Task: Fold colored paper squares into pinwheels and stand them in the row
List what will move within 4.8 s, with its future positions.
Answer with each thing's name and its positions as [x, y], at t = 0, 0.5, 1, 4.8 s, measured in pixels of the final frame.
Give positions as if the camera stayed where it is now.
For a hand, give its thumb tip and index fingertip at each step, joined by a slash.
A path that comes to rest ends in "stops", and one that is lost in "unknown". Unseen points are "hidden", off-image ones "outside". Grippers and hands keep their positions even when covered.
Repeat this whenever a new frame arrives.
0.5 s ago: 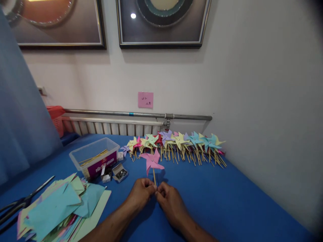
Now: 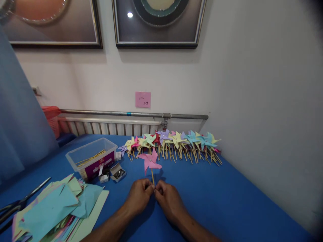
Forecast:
pink paper pinwheel on a stick: [150, 161] [189, 144] hidden [197, 139]
left hand: [152, 185]/[152, 192] [153, 190]/[153, 196] [154, 192]/[154, 197] unknown
right hand: [156, 190]/[156, 195] [189, 164]/[188, 168] unknown

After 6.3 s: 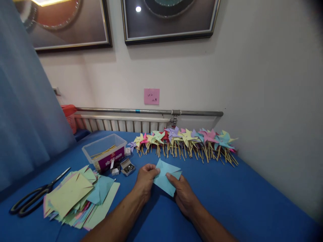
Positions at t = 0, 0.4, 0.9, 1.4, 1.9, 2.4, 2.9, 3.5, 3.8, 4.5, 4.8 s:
light blue paper square: [167, 177] [166, 177] [167, 176] [163, 170] [165, 174] [166, 176] [167, 177] [168, 178] [169, 177] [165, 176] [165, 177]
left hand: [162, 168]/[157, 170] [161, 167]/[158, 169] [153, 173]/[162, 160] [157, 166]/[155, 169] [162, 169]/[157, 172] [161, 169]/[156, 171] [158, 171]/[160, 170] [158, 173]/[166, 173] [161, 177]/[168, 175] [164, 174]/[160, 176] [164, 173]/[160, 176]
right hand: [166, 172]/[163, 169] [165, 173]/[164, 172] [167, 171]/[166, 171] [173, 165]/[167, 166] [168, 170]/[163, 170] [167, 171]/[163, 171] [166, 172]/[164, 173] [167, 171]/[165, 174] [166, 172]/[166, 172] stops

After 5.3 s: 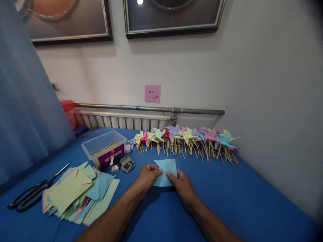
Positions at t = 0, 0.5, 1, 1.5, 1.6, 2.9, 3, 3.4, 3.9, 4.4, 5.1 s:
light blue paper square: [165, 173] [165, 173] [165, 173] [165, 173] [164, 174] [165, 178] stops
left hand: [164, 169]/[158, 173] [163, 169]/[158, 173] [163, 169]/[159, 173] [164, 171]/[159, 173] [164, 171]/[159, 173] [164, 176]/[160, 176] stops
right hand: [165, 171]/[162, 171] [166, 170]/[162, 169] [165, 171]/[162, 169] [165, 171]/[163, 169] [165, 171]/[163, 168] [166, 170]/[168, 161] [165, 171]/[170, 158] [167, 169]/[176, 159] [167, 170]/[171, 161] [168, 169]/[167, 166] [176, 162]/[164, 167]

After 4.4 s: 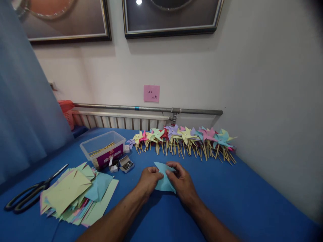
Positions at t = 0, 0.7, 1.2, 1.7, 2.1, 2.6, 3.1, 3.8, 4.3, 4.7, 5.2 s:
light blue paper square: [165, 177] [165, 179] [164, 180] [165, 181] [166, 182] [166, 181] [165, 179] [158, 171] [161, 174] [162, 174] [163, 175]
left hand: [164, 175]/[159, 175] [163, 176]/[160, 176] [162, 178]/[160, 177] [164, 177]/[160, 177] [166, 177]/[161, 177] [167, 174]/[162, 177] [165, 174]/[160, 175] [157, 167]/[152, 168] [161, 170]/[156, 171] [162, 172]/[158, 172] [164, 172]/[159, 173]
right hand: [167, 169]/[166, 165] [174, 162]/[163, 167] [163, 171]/[163, 171] [165, 174]/[163, 169] [167, 176]/[164, 168] [168, 175]/[165, 170] [169, 169]/[168, 163] [166, 175]/[161, 172] [165, 171]/[166, 174] [164, 171]/[168, 178] [166, 170]/[168, 178]

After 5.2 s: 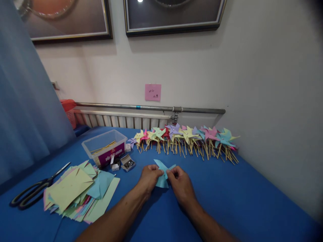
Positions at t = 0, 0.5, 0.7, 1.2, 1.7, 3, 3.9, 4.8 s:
left hand: [165, 171]/[160, 172] [166, 171]/[161, 173] [166, 171]/[160, 173] [167, 170]/[161, 173] [167, 171]/[162, 173] [166, 170]/[161, 173] [166, 169]/[159, 173] [168, 175]/[165, 176]
right hand: [168, 169]/[170, 176] [167, 169]/[171, 175] [166, 169]/[169, 175] [166, 169]/[168, 176] [166, 170]/[169, 176] [168, 171]/[169, 165] stops

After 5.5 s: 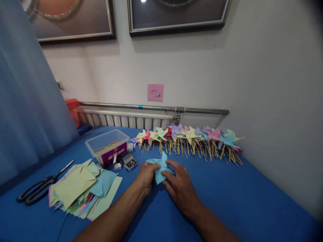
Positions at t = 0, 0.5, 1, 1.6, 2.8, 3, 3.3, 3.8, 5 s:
light blue paper square: [161, 167] [161, 167] [161, 167] [162, 166] [166, 169] [166, 168] [167, 171] [168, 175] [168, 174]
left hand: [163, 165]/[158, 168] [162, 165]/[157, 169] [161, 164]/[156, 168] [163, 166]/[159, 168] [168, 168]/[163, 170] [168, 168]/[163, 169] [169, 170]/[168, 171] [170, 174]/[169, 175] [167, 175]/[165, 175]
right hand: [167, 179]/[161, 173] [170, 174]/[164, 169] [166, 177]/[160, 169] [166, 173]/[164, 173] [167, 170]/[170, 177] [167, 169]/[171, 173] [171, 166]/[170, 166] [168, 172]/[167, 172] [167, 171]/[166, 173]

